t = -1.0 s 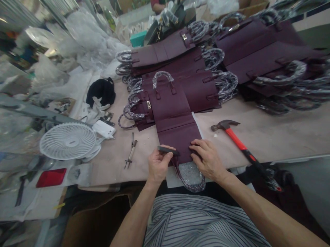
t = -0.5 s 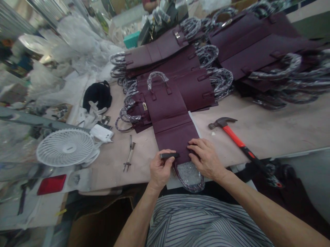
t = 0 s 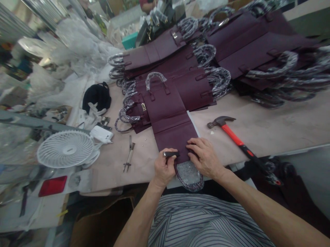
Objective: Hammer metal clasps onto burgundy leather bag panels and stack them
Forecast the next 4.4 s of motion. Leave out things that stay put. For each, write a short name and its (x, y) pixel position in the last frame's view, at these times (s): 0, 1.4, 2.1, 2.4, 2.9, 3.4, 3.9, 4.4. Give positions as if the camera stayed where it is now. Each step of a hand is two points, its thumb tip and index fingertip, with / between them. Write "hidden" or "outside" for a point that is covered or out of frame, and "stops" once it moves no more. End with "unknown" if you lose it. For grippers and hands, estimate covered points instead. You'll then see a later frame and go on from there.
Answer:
claw hammer with red and black handle: (238, 143) (238, 143) (236, 149) (247, 142) (237, 170) (227, 155) (241, 145) (241, 145)
flat dark metal chisel punch: (171, 154) (174, 155) (177, 154) (178, 152) (178, 152) (177, 153) (177, 156) (171, 155)
left hand: (173, 155)/(174, 152) (176, 156)/(178, 153) (178, 157)/(180, 154) (178, 156)/(181, 153) (178, 156)/(181, 153) (179, 156)/(181, 153) (180, 157)/(181, 154) (176, 155)/(177, 153)
right hand: (189, 152)/(186, 147) (192, 153)/(188, 149) (230, 150)/(233, 149) (235, 157)/(235, 163) (240, 187)/(242, 188) (225, 161)/(232, 169) (203, 151)/(201, 140) (190, 157)/(187, 148)

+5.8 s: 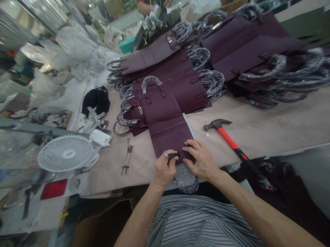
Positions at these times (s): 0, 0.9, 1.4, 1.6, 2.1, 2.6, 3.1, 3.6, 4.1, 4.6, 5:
claw hammer with red and black handle: (234, 146) (226, 157) (217, 170) (235, 172) (228, 150) (230, 145) stops
flat dark metal chisel punch: (171, 156) (176, 152) (177, 152) (177, 151) (177, 151) (177, 154) (143, 145) (142, 153) stops
thin metal rod punch: hidden hidden hidden hidden hidden hidden hidden hidden (128, 143) (167, 153) (168, 153)
left hand: (174, 155)/(177, 153) (178, 156)/(180, 154) (179, 155)/(180, 154) (179, 155)/(180, 155) (179, 155)/(181, 154) (180, 155)/(181, 154) (143, 150)/(143, 149) (130, 142)/(126, 145) (127, 138)/(129, 139) (168, 151)/(171, 152) (169, 151)/(171, 152)

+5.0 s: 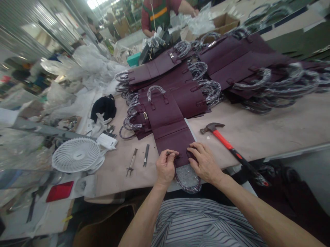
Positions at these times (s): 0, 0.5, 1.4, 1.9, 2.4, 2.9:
claw hammer with red and black handle: (230, 148) (230, 148) (215, 157) (210, 161) (228, 140) (235, 146)
thin metal rod punch: (172, 154) (177, 157) (178, 154) (179, 156) (180, 155) hidden
left hand: (172, 153)/(175, 154) (178, 156)/(180, 156) (179, 156)/(183, 156) (179, 156)/(182, 155) (180, 156)/(183, 156) (183, 160)/(187, 162)
right hand: (190, 158)/(187, 149) (195, 153)/(193, 147) (211, 160)/(220, 166) (207, 165)/(217, 171) (225, 144)/(229, 152) (190, 157)/(187, 145)

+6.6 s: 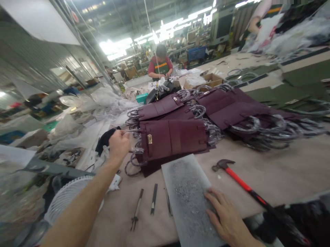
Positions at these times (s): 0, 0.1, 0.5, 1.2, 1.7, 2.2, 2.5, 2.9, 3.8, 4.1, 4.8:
burgundy leather bag panel with metal clasp: (171, 138) (169, 141) (184, 172) (182, 170) (181, 167) stops
two-pronged metal punch tool: (137, 209) (137, 209) (137, 209) (137, 209) (137, 209) (136, 200) (133, 205) (131, 220) (165, 221) (165, 216) (166, 212)
left hand: (127, 135)/(127, 136) (121, 145)/(120, 146) (189, 244)/outside outside (160, 215)/(161, 218) (138, 198)/(138, 198) (134, 200)/(134, 199) (135, 216)/(134, 215) (172, 219)/(173, 212) (171, 216)/(173, 210) (172, 213)/(174, 207)
right hand: (210, 210)/(205, 196) (210, 210)/(205, 196) (211, 208)/(206, 194) (202, 208)/(198, 187) (200, 205)/(198, 186) stops

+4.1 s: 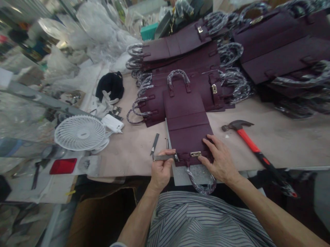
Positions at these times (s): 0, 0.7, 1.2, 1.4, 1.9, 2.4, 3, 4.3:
two-pronged metal punch tool: (166, 157) (167, 154) (160, 153) (163, 153) (165, 152) (164, 151) (166, 153) (168, 149)
left hand: (171, 157)/(174, 154) (173, 156)/(175, 152) (167, 154)/(167, 152) (170, 154)/(169, 152) (172, 154)/(172, 152) (171, 153)/(171, 152) (172, 155)/(173, 153) (173, 153)/(176, 151)
right hand: (200, 155)/(202, 140) (200, 155)/(203, 139) (200, 155)/(203, 140) (200, 155)/(203, 140) (200, 155)/(203, 140) (199, 155)/(203, 140) (199, 155)/(203, 140) (188, 169)/(181, 162)

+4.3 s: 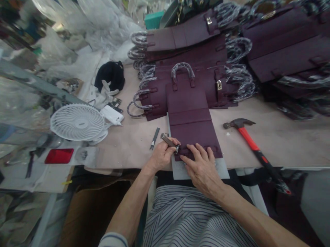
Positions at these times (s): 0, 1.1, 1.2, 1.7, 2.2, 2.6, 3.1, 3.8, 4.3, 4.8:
claw hammer with red and black handle: (254, 147) (254, 147) (254, 147) (256, 148) (246, 150) (255, 148) outside (229, 158) (237, 157) outside
two-pronged metal punch tool: (170, 143) (173, 149) (174, 151) (177, 149) (180, 147) (183, 147) (183, 147) (173, 149) (180, 150) (182, 147)
left hand: (175, 147)/(178, 145) (179, 151)/(181, 149) (179, 152)/(181, 150) (180, 152)/(183, 151) (182, 152)/(185, 150) (182, 152)/(186, 151) (182, 153)/(186, 151) (180, 153)/(181, 151) (182, 153)/(184, 150) (181, 153)/(185, 151)
right hand: (189, 163)/(181, 156) (188, 166)/(181, 156) (187, 166)/(181, 157) (245, 149)/(248, 140) (250, 154)/(253, 155) (254, 154)/(255, 164) (290, 186)/(274, 184) (232, 161)/(234, 173) (242, 168)/(247, 179) (291, 188)/(277, 192)

